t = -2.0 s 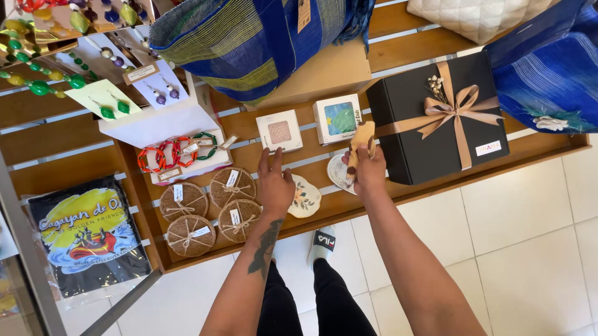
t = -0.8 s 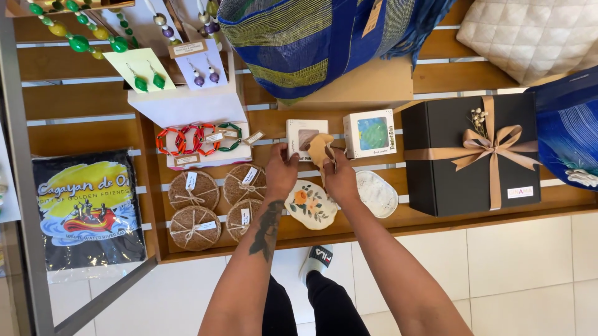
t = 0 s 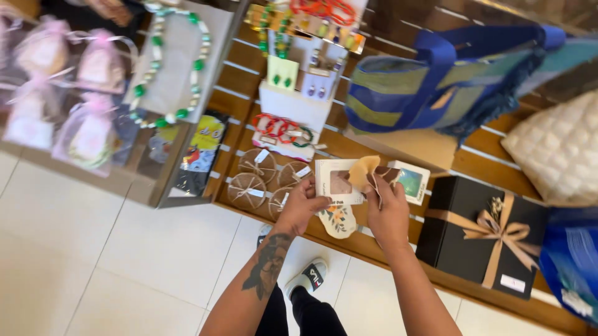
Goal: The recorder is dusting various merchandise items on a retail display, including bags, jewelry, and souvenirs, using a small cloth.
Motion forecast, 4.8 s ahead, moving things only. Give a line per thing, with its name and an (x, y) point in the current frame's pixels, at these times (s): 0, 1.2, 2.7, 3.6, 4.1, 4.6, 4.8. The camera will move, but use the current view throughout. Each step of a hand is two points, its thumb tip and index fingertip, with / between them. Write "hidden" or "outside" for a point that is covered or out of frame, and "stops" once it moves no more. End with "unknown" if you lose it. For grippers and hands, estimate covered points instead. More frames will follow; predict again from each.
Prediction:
tan and brown dusting cloth: (366, 172) (317, 153) (366, 180) (419, 178) (415, 182) (371, 168) (355, 172)
white box with pink trinket dish: (338, 182) (293, 162) (351, 170) (352, 164) stops
left hand: (329, 201)/(326, 181) (282, 184)/(280, 166) (340, 181)/(335, 170) (381, 194)/(383, 177) (379, 198)/(385, 180) (340, 185)/(339, 166) (336, 179)/(335, 162)
right hand: (363, 192)/(367, 177) (318, 173)/(324, 156) (366, 182)/(364, 183) (419, 183)/(424, 181) (415, 189)/(419, 193) (376, 179)/(379, 168) (360, 185)/(360, 174)

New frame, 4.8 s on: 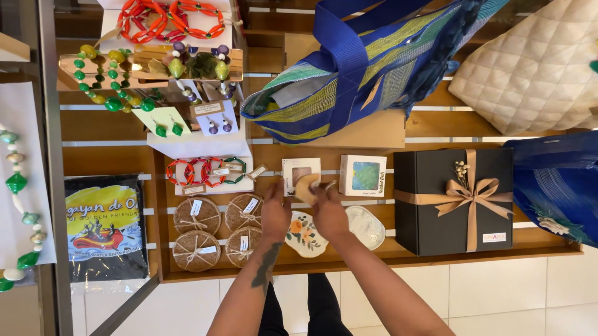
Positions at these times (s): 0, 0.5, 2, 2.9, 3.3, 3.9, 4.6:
tan and brown dusting cloth: (307, 188) (290, 173) (296, 234) (309, 183) (334, 178) (366, 170) (391, 139)
left hand: (289, 198)/(282, 179) (286, 197)/(281, 182) (280, 237)/(280, 217) (260, 217)/(255, 196) (289, 205)/(281, 182) (293, 197)/(284, 177) (296, 149)/(268, 127)
right hand: (316, 203)/(314, 188) (303, 186)/(299, 168) (311, 248)/(300, 235) (311, 200)/(319, 183) (341, 191)/(345, 179) (370, 185)/(377, 171) (396, 153)/(400, 145)

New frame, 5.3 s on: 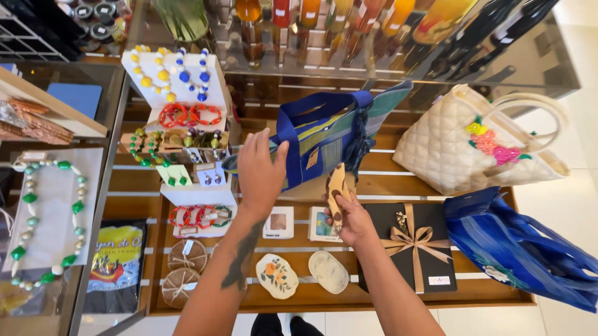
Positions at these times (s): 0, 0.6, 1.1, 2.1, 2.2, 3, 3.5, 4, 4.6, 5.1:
tan and brown dusting cloth: (337, 189) (346, 183) (330, 110) (360, 63) (327, 79) (398, 99) (353, 93) (347, 159) (343, 181) (326, 171)
blue and green striped tote bag: (316, 145) (321, 147) (317, 179) (320, 177) (315, 175) (320, 176) (324, 178) (310, 173) (327, 163) (326, 156)
left hand: (285, 143)/(267, 131) (301, 133)/(298, 115) (291, 94)/(319, 97) (326, 125)/(337, 93) (323, 119)/(330, 100) (311, 106)/(317, 85) (301, 129)/(315, 106) (265, 135)/(259, 108) (296, 176)/(304, 153) (290, 177)/(294, 148)
right hand: (338, 196)/(336, 190) (349, 191)/(345, 185) (331, 144)/(338, 121) (362, 98)/(369, 61) (340, 110)/(341, 82) (401, 122)/(396, 113) (362, 111)/(364, 91) (352, 168)/(355, 156) (349, 193)/(349, 195) (335, 183)/(335, 175)

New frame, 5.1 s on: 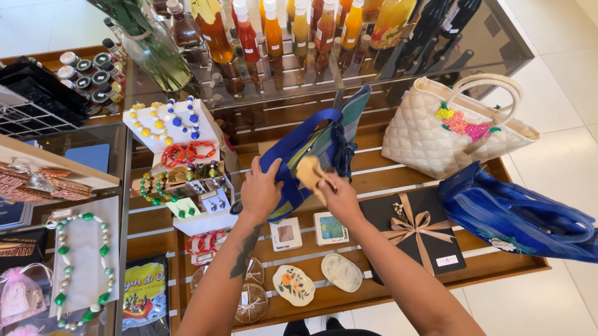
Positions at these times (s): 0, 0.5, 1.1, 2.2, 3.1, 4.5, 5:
tan and brown dusting cloth: (311, 174) (316, 172) (299, 178) (318, 164) (290, 167) (343, 243) (348, 255)
left hand: (280, 185)/(278, 158) (281, 183)/(279, 159) (282, 184)/(266, 151) (279, 202)/(283, 193) (258, 214)/(251, 192) (255, 235)/(225, 225) (271, 251)/(249, 238)
right hand: (320, 183)/(320, 176) (328, 182)/(328, 175) (305, 193)/(305, 178) (326, 175)/(326, 170) (297, 177)/(294, 164) (345, 252)/(343, 251) (351, 266)/(348, 262)

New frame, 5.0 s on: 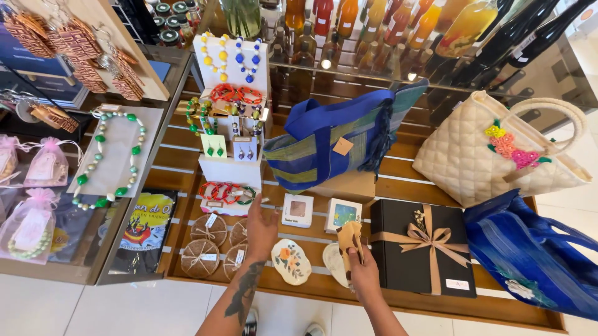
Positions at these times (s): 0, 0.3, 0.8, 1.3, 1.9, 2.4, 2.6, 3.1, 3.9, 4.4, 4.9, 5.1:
tan and brown dusting cloth: (350, 238) (341, 225) (302, 217) (292, 213) (305, 216) (304, 215) (303, 215) (304, 205) (302, 214) (330, 180) (371, 119) (388, 118)
left hand: (277, 211)/(259, 194) (283, 219)/(276, 205) (289, 227)/(281, 195) (292, 227)/(288, 195) (285, 210)/(285, 205) (288, 212)/(283, 197) (287, 214)/(287, 201) (289, 220)/(292, 207) (290, 218)/(286, 205) (289, 187)/(268, 155) (271, 154)/(275, 137) (289, 141)/(273, 102)
right hand: (351, 249)/(349, 245) (342, 235)/(345, 229) (309, 228)/(312, 216) (301, 225)/(296, 215) (308, 223)/(309, 222) (307, 224)/(308, 221) (306, 224)/(307, 222) (309, 219)/(312, 212) (306, 224)/(311, 217) (327, 193)/(332, 186) (372, 133)/(378, 120) (391, 120)/(391, 115)

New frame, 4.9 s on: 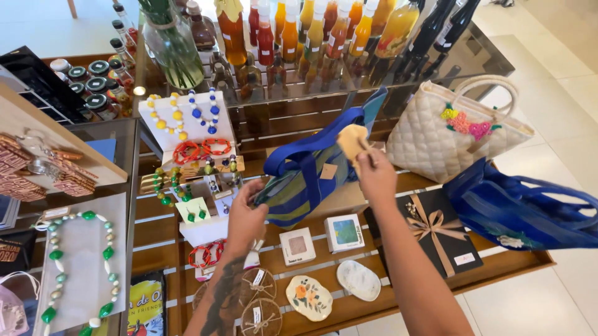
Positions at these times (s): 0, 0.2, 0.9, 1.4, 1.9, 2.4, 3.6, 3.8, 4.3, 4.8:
tan and brown dusting cloth: (353, 142) (367, 136) (374, 126) (350, 135) (340, 152) (335, 175) (354, 161) (330, 182) (365, 139) (348, 223)
blue and green striped tote bag: (313, 173) (310, 176) (313, 168) (315, 166) (313, 166) (312, 165) (317, 160) (315, 159) (321, 157) (316, 160)
left hand: (265, 202)/(263, 183) (281, 185)/(254, 150) (276, 136)/(263, 114) (304, 174)/(301, 156) (305, 173)/(301, 152) (304, 173)/(300, 152) (309, 165)/(302, 146) (312, 166)/(307, 144) (298, 180)/(293, 153) (271, 199)/(265, 178)
right hand: (358, 154)/(359, 141) (371, 138)/(369, 133) (375, 128)/(368, 126) (358, 142)/(357, 138) (354, 161)/(355, 153) (347, 178)/(350, 175) (361, 172)/(362, 168) (343, 189)/(342, 184) (370, 144)/(367, 143) (355, 225)/(354, 224)

